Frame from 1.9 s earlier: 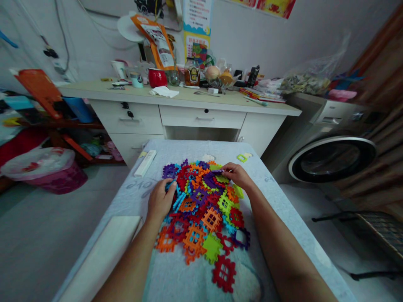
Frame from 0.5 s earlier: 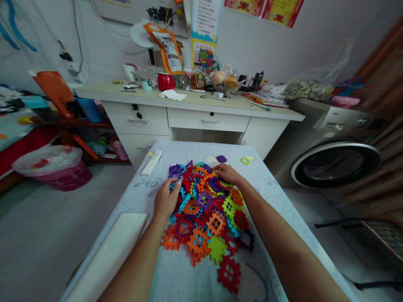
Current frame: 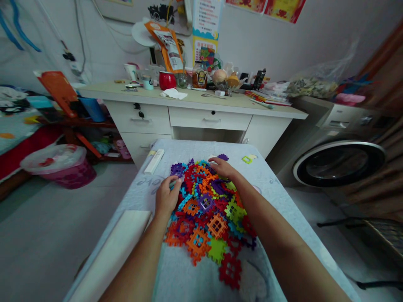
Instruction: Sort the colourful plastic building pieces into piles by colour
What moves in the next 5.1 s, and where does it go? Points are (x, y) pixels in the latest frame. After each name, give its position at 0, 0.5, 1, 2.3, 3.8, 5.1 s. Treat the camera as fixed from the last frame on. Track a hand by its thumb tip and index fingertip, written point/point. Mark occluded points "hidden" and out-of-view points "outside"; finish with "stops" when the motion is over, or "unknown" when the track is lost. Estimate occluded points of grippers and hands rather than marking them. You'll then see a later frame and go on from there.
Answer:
lime green plastic building piece: hidden hidden (226, 176) (226, 177) (249, 159) (249, 160)
left hand: (180, 179)/(179, 178) (171, 177)/(171, 175) (176, 178)/(175, 176) (177, 179)/(175, 175) (180, 180)/(178, 177) (182, 181)/(182, 180)
right hand: (211, 165)/(207, 162) (200, 168)/(197, 172) (234, 177)/(230, 174) (229, 186)/(227, 175) (251, 162)/(255, 160) (240, 175)/(243, 173)

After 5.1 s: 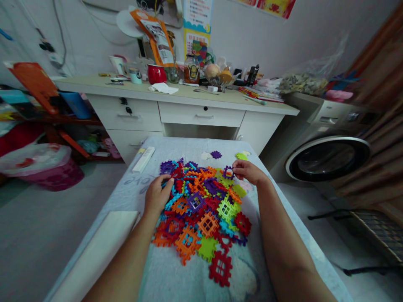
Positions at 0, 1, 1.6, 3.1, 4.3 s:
purple plastic frame piece: (229, 172) (216, 153) stops
lime green plastic window piece: hidden hidden (226, 177) (243, 155) (243, 155)
right hand: (232, 171)/(234, 169) (223, 156)/(221, 151) (230, 185)/(227, 174) (243, 163)/(240, 162) (256, 178)/(254, 169)

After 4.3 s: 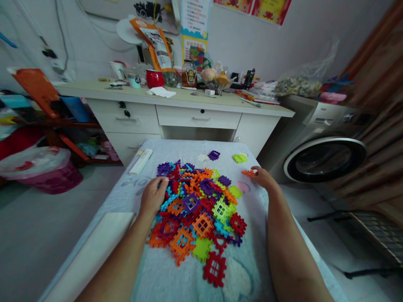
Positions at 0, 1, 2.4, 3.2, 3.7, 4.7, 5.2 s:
right hand: (252, 179)/(250, 170) (242, 166)/(247, 158) (219, 157)/(217, 153) (246, 177)/(246, 170) (246, 176)/(248, 170) (257, 178)/(260, 177) (257, 182)/(256, 179)

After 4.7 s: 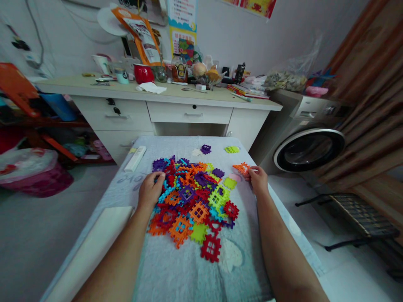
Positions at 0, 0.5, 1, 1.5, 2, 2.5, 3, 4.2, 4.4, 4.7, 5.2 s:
solid lime green building piece: (230, 183) (230, 183) (230, 183) (232, 181) (231, 152) stops
solid purple building piece: (218, 173) (218, 173) (218, 173) (218, 173) (218, 173) (218, 173) (218, 171) (206, 148) stops
right hand: (248, 169)/(251, 168) (248, 172)/(248, 170) (232, 186)/(232, 179) (234, 188)/(235, 179) (231, 157)/(233, 156) (231, 153)/(232, 151) (219, 177)/(219, 170) (209, 148)/(211, 149) (210, 152)/(211, 151) (210, 169)/(205, 164) (206, 170)/(203, 163)

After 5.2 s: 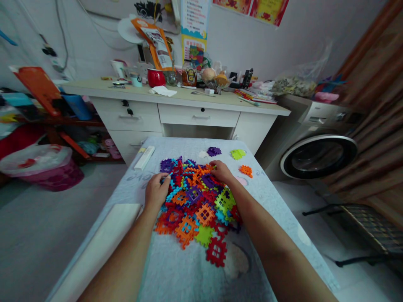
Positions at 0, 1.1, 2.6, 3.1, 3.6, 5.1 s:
orange plastic building piece: (211, 169) (255, 172) (246, 171) stops
lime green plastic building piece: hidden hidden (229, 180) (254, 184) (255, 190) (256, 193)
right hand: (213, 171)/(209, 165) (255, 174)/(259, 167) (230, 182)/(231, 175) (258, 182)/(258, 178) (253, 193)/(254, 186) (234, 161)/(234, 160)

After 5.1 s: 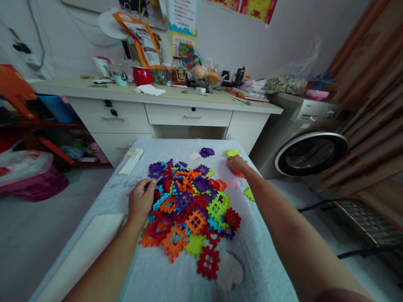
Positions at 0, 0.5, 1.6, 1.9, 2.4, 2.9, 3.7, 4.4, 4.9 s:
lime green plastic frame piece: hidden hidden hidden hidden hidden hidden (224, 197) (238, 193) (250, 193)
left hand: (154, 182)/(155, 182) (156, 182)/(156, 182) (155, 182)/(156, 182) (155, 182)/(156, 182) (155, 183)/(156, 182) (156, 183)/(156, 182) (157, 187)/(144, 180) (174, 220)/(160, 199) (169, 216)/(160, 199)
right hand: (227, 161)/(227, 160) (227, 157)/(228, 156) (205, 155)/(202, 150) (222, 156)/(219, 151) (238, 175)/(238, 167) (248, 195)/(248, 181) (225, 201)/(223, 195) (244, 192)/(242, 186) (254, 191)/(258, 185)

